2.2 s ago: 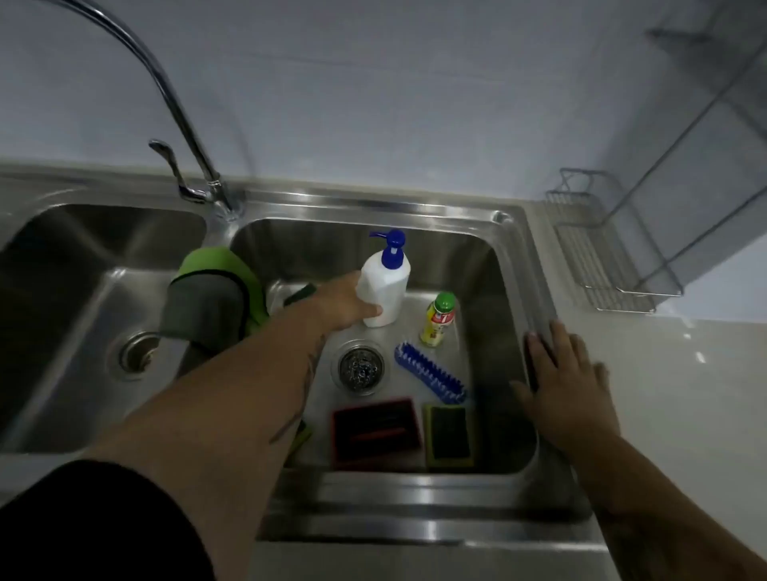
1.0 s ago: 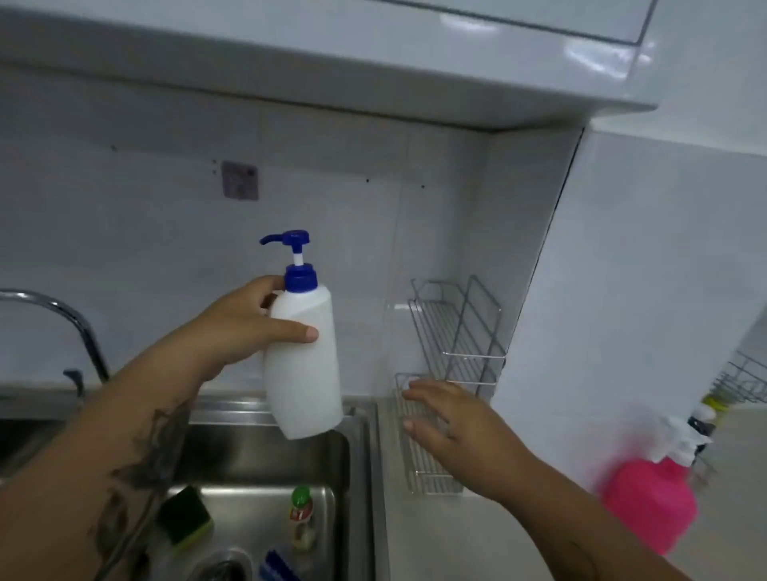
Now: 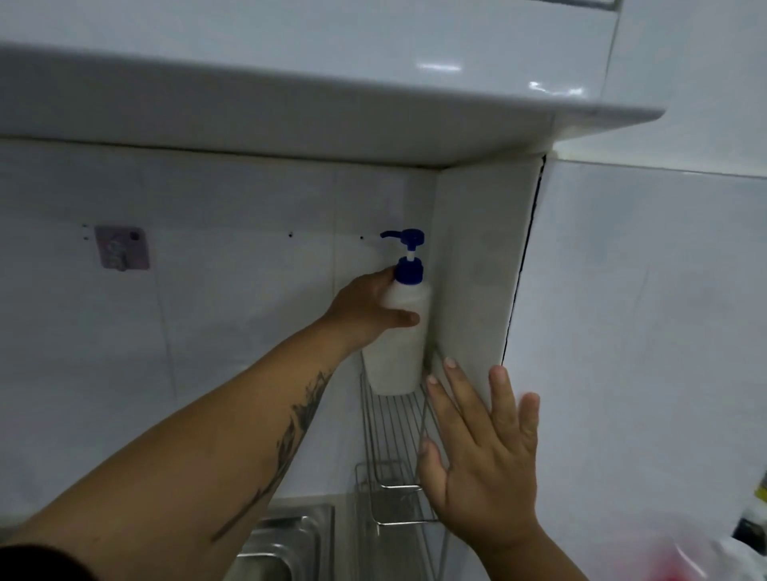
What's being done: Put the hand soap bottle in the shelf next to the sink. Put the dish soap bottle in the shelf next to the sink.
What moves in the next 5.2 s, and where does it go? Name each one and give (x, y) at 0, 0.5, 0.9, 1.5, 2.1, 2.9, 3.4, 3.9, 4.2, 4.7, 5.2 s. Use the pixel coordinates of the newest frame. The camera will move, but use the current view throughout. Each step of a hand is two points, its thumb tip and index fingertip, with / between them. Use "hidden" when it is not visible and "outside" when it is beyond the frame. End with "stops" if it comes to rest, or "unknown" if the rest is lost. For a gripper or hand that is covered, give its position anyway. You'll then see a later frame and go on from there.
white pump bottle with blue top: (398, 333) (402, 331) (411, 317) stops
yellow dish soap bottle with green cap: outside outside outside outside outside outside (257, 404) (384, 346) (389, 362) stops
left hand: (423, 320)/(411, 268) (430, 307)/(404, 270) (366, 367)/(332, 307) outside outside outside (254, 360)/(246, 340) (401, 313)/(397, 295) (414, 333)/(405, 318) (401, 332)/(381, 323) (225, 439)/(225, 457)
right hand: (428, 435)/(436, 377) (426, 432)/(436, 378) (405, 453)/(420, 398) outside outside outside (333, 553)/(355, 441) (409, 445)/(433, 376) (410, 441)/(434, 375) (414, 438)/(436, 373) (255, 549)/(262, 477)

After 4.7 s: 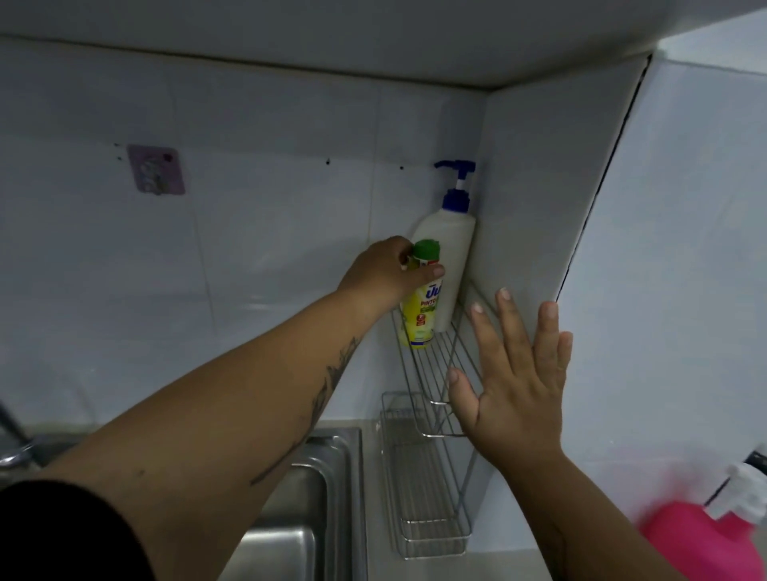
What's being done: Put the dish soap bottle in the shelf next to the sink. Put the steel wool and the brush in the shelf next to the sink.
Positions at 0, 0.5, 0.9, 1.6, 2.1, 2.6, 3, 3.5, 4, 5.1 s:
steel wool ball: outside outside outside outside outside (193, 446) (291, 365) (303, 380) (308, 373) (460, 374)
blue scrub brush: outside outside outside outside (245, 578) (329, 396) (464, 341) (445, 356) (475, 398) (475, 398)
left hand: (444, 265)/(421, 257) (277, 358)/(273, 376) (186, 576)/(181, 570) outside outside (209, 462)/(204, 452) (310, 357)/(301, 349) (320, 374)/(306, 364) (333, 357)/(311, 348) (456, 372)/(462, 347)
right hand: (460, 363)/(484, 303) (316, 449)/(319, 389) outside/(269, 564) outside outside (335, 435)/(351, 376) (459, 357)/(486, 331) (461, 370)/(468, 354) (461, 328)/(468, 330) (494, 302)/(540, 228)

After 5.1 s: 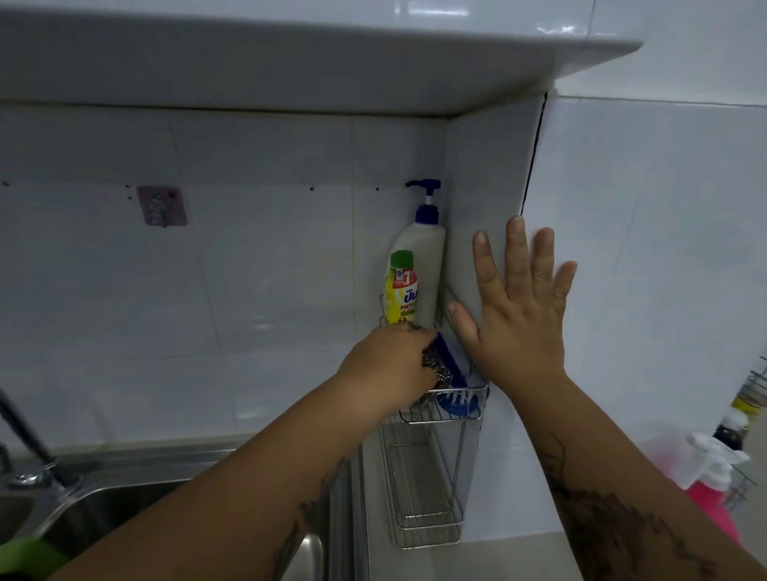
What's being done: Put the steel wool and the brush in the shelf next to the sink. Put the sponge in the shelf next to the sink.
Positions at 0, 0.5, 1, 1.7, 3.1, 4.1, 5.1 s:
steel wool ball: (436, 367) (418, 357) (437, 369) stops
yellow and green sponge: outside outside outside outside (352, 419) (396, 429) (409, 450)
yellow and green sponge: outside outside outside outside (269, 515) (311, 488) (414, 423)
left hand: (430, 364)/(437, 343) (411, 384)/(405, 345) outside/(110, 556) outside (265, 526)/(277, 481) (308, 497)/(324, 454) (411, 435)/(420, 405)
right hand: (457, 299)/(488, 233) (434, 307)/(458, 241) (189, 495)/(200, 445) outside (345, 425)/(356, 403) (398, 441)/(407, 433) (397, 541)/(420, 500)

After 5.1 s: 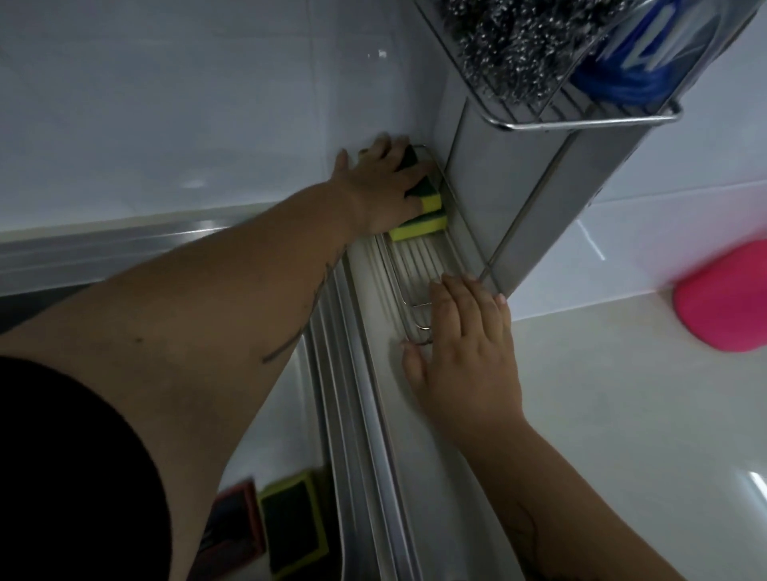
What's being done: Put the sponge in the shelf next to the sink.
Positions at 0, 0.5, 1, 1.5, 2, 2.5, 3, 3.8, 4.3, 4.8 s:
yellow and green sponge: (419, 186) (404, 181) (412, 197) stops
yellow and green sponge: (294, 523) (294, 523) (300, 522) (304, 494) (371, 177) (413, 169) (408, 160) (396, 162) stops
red scouring pad with black handle: (230, 531) (230, 531) (230, 531) (230, 531) (230, 531) (230, 531) (230, 531) (205, 556) (310, 401) (455, 289)
left hand: (419, 201)/(429, 158) (395, 216)/(377, 164) (291, 574)/(296, 471) (296, 527)/(298, 446) (381, 222)/(358, 132) (409, 193)/(396, 124) (408, 182)/(372, 106) (213, 557)/(218, 532) (299, 346)/(316, 347) (455, 224)/(466, 235)
right hand: (413, 337)/(442, 286) (397, 349)/(434, 266) (321, 431)/(340, 354) (325, 434)/(341, 352) (395, 313)/(433, 254) (401, 312)/(426, 265) (393, 321)/(429, 252) (318, 452)/(346, 367) (409, 457)/(434, 376) (441, 458)/(464, 379)

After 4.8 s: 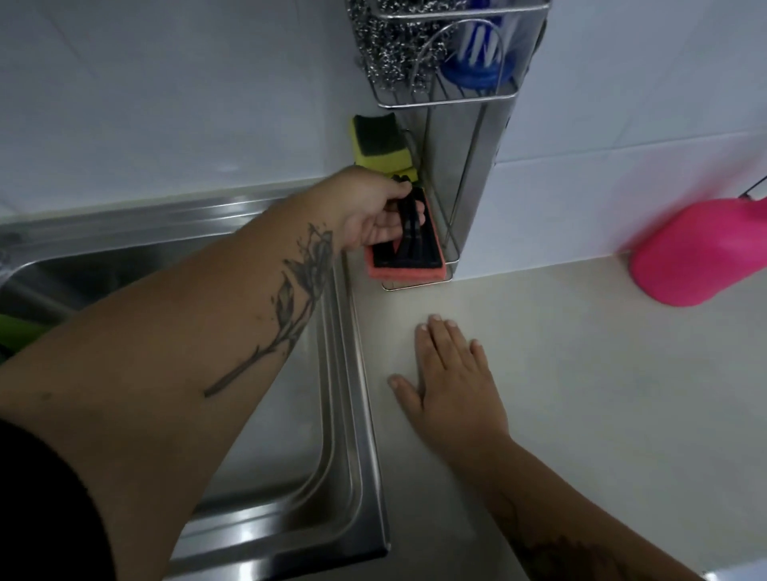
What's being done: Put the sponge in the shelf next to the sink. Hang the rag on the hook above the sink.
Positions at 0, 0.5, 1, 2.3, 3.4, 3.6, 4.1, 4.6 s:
red scouring pad with black handle: (405, 237) (414, 236) (422, 243) hidden hidden (418, 221) stops
green and gray rag: (19, 332) (19, 332) (19, 332) outside outside outside outside outside
left hand: (409, 188)/(417, 196) (408, 193)/(410, 202) (429, 232)/(403, 191) outside outside outside outside outside
right hand: (395, 371)/(423, 317) (394, 370)/(422, 316) (393, 371)/(421, 318) outside outside outside outside outside

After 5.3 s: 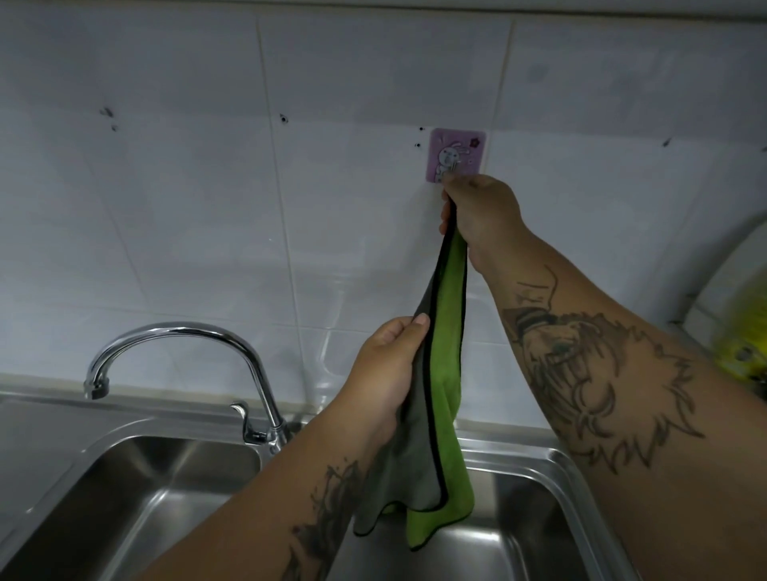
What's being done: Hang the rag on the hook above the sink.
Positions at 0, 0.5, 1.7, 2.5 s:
left hand: (429, 313)/(439, 332) (410, 323)/(402, 342) (293, 414)/(296, 420) (293, 447)/(296, 451)
right hand: (448, 180)/(444, 198) (423, 269)/(414, 270) (551, 420)/(545, 426) (554, 452)/(551, 441)

